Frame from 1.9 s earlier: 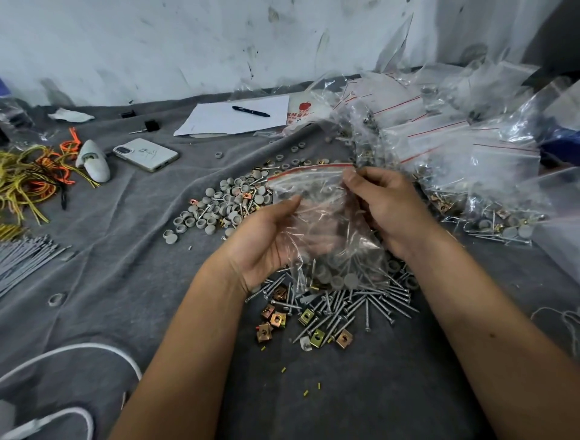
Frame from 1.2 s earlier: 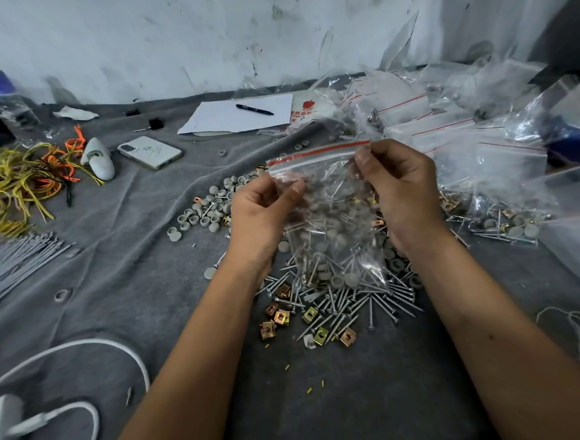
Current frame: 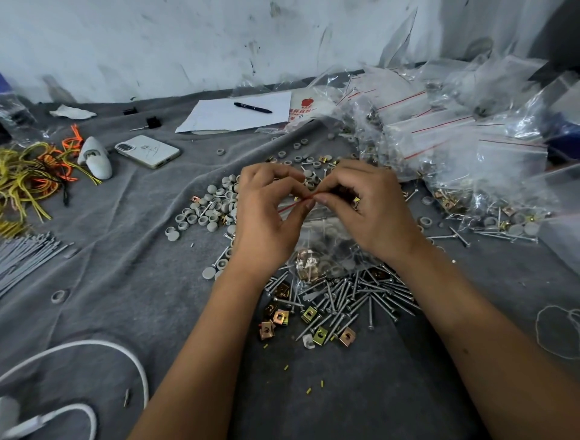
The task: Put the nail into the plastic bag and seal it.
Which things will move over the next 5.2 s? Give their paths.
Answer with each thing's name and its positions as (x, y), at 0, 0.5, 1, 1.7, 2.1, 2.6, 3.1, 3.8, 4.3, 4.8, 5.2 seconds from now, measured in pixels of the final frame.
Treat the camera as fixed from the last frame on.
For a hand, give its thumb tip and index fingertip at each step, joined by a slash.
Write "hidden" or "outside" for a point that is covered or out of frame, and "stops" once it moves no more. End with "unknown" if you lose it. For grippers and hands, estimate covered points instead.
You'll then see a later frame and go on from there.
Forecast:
left hand: (311, 200)/(307, 197) (312, 196)/(306, 198) (308, 200)/(302, 199) (298, 200)/(296, 196) (293, 200)/(290, 198) (292, 196)/(287, 198) (288, 197)/(282, 200) (313, 205)/(302, 204) (317, 204)/(308, 209) (316, 210)/(304, 215) (316, 204)/(309, 205)
right hand: (317, 195)/(320, 192) (322, 190)/(323, 191) (323, 190)/(324, 191) (329, 190)/(329, 188) (334, 183)/(333, 180) (341, 176)/(339, 174) (341, 176)/(339, 175) (320, 198)/(322, 194) (318, 198)/(320, 194) (317, 203)/(320, 200) (319, 199)/(321, 200)

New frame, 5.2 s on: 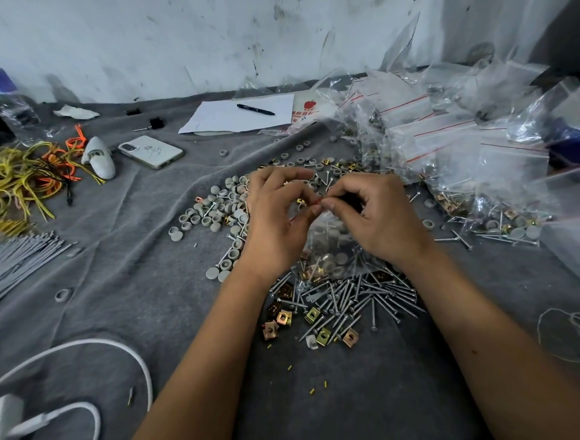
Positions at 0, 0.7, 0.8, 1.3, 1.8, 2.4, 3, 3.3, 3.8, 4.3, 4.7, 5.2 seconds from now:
clear zip bag of hardware with red strip: (330, 245) (330, 232) (331, 231) (332, 228) (379, 167) (486, 161) stops
clear zip bag: hidden hidden hidden hidden hidden outside outside (497, 167) (276, 192) (264, 179) (285, 188) (295, 194)
left hand: (320, 206)/(313, 207) (295, 202)/(291, 208) (297, 198)/(293, 204) (286, 195)/(285, 201) (348, 197)/(320, 172) (510, 189)/(480, 168) outside/(553, 145) (410, 103)/(430, 134) (221, 187)/(231, 186) (293, 190)/(287, 194) (330, 205)/(313, 203) (318, 219)/(317, 213)
right hand: (323, 201)/(325, 202) (358, 169)/(355, 175) (360, 169)/(357, 174) (363, 166)/(359, 173) (390, 145)/(382, 166) (547, 196)/(579, 200) outside (543, 123)/(551, 142) (330, 153)/(330, 159) (313, 183)/(312, 198) (328, 186)/(322, 198) (318, 188)/(330, 209)

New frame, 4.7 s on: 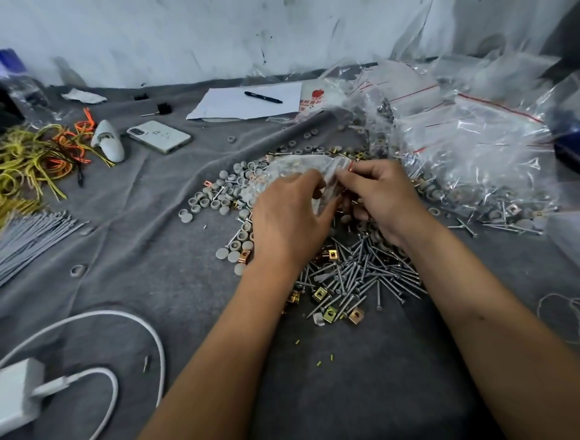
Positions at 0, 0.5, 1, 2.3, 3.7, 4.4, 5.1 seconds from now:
clear zip bag: (295, 172) (304, 178) (304, 171) (276, 181) (276, 176) (283, 176) (288, 176)
left hand: (339, 189)/(322, 187) (326, 203)/(325, 198) (280, 174)/(279, 176) (298, 197)/(304, 197) (295, 192)/(295, 193) (299, 187)/(305, 189) (277, 175)/(283, 173)
right hand: (337, 172)/(331, 183) (327, 173)/(338, 194) (336, 183)/(349, 175) (323, 192)/(318, 186) (303, 211)/(308, 218) (316, 200)/(325, 179) (313, 229)/(322, 222)

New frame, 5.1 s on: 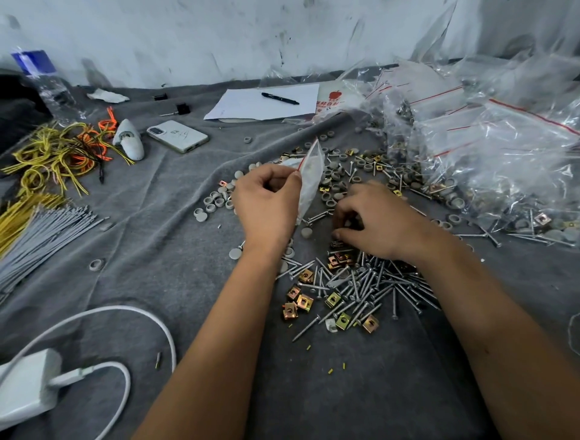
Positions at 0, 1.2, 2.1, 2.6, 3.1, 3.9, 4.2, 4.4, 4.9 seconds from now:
clear zip bag: (304, 178) (310, 182) (297, 176) (297, 176) (311, 181) (300, 178) (300, 176) (302, 175) (316, 177)
left hand: (293, 176)/(299, 174) (307, 184)/(312, 185) (319, 192)/(325, 191) (318, 189)/(327, 190) (293, 178)/(302, 179) (324, 199)/(325, 198) (324, 196)/(327, 199) (321, 194)/(326, 197) (321, 191)/(328, 191)
right hand: (328, 232)/(336, 226) (350, 179)/(351, 170) (340, 191)/(338, 184) (337, 203)/(327, 190) (349, 197)/(350, 190) (342, 193)/(340, 187) (341, 202)/(342, 186) (341, 203)/(340, 191) (335, 198)/(344, 192)

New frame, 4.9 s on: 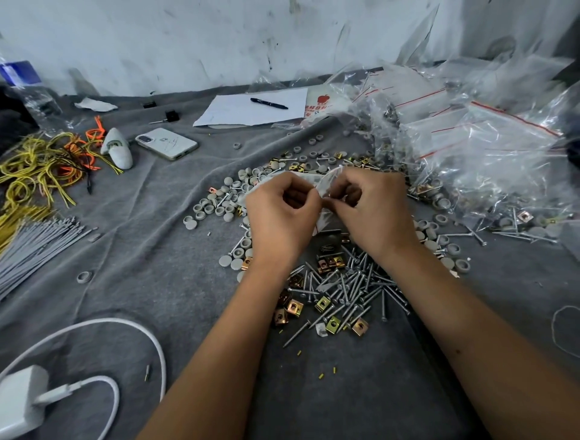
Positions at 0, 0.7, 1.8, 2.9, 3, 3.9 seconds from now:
clear zip bag: (304, 181) (307, 185) (288, 182) (290, 180) (289, 180) (303, 184)
left hand: (308, 195)/(315, 196) (301, 192)/(307, 196) (310, 198)/(313, 202) (305, 195)/(310, 199) (305, 194)/(310, 198) (297, 190)/(303, 194)
right hand: (323, 202)/(332, 196) (354, 195)/(358, 187) (329, 197)/(329, 184) (335, 187)/(334, 175) (328, 195)/(327, 183) (332, 215)/(325, 198)

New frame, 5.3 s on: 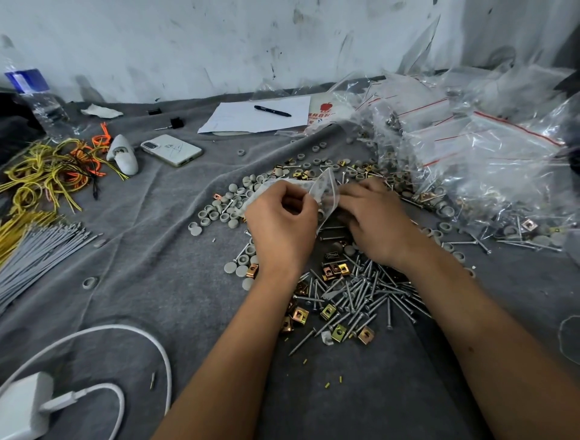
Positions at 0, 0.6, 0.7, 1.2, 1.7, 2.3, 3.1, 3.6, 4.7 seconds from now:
clear zip bag: (310, 191) (312, 192) (310, 192) (311, 192) (313, 192) (309, 188) (317, 193) (317, 195) (274, 181)
left hand: (304, 198)/(310, 202) (306, 198)/(312, 201) (307, 199)/(314, 203) (305, 198)/(312, 202) (305, 198)/(311, 202) (307, 199)/(314, 201) (305, 198)/(312, 200) (309, 200)/(315, 202) (249, 186)/(253, 187)
right hand: (342, 214)/(322, 197) (343, 190)/(346, 175) (339, 193)/(341, 179) (351, 202)/(346, 187) (345, 216)/(332, 211) (330, 210)/(325, 197) (385, 201)/(390, 204) (364, 183)/(359, 174) (326, 195)/(328, 191)

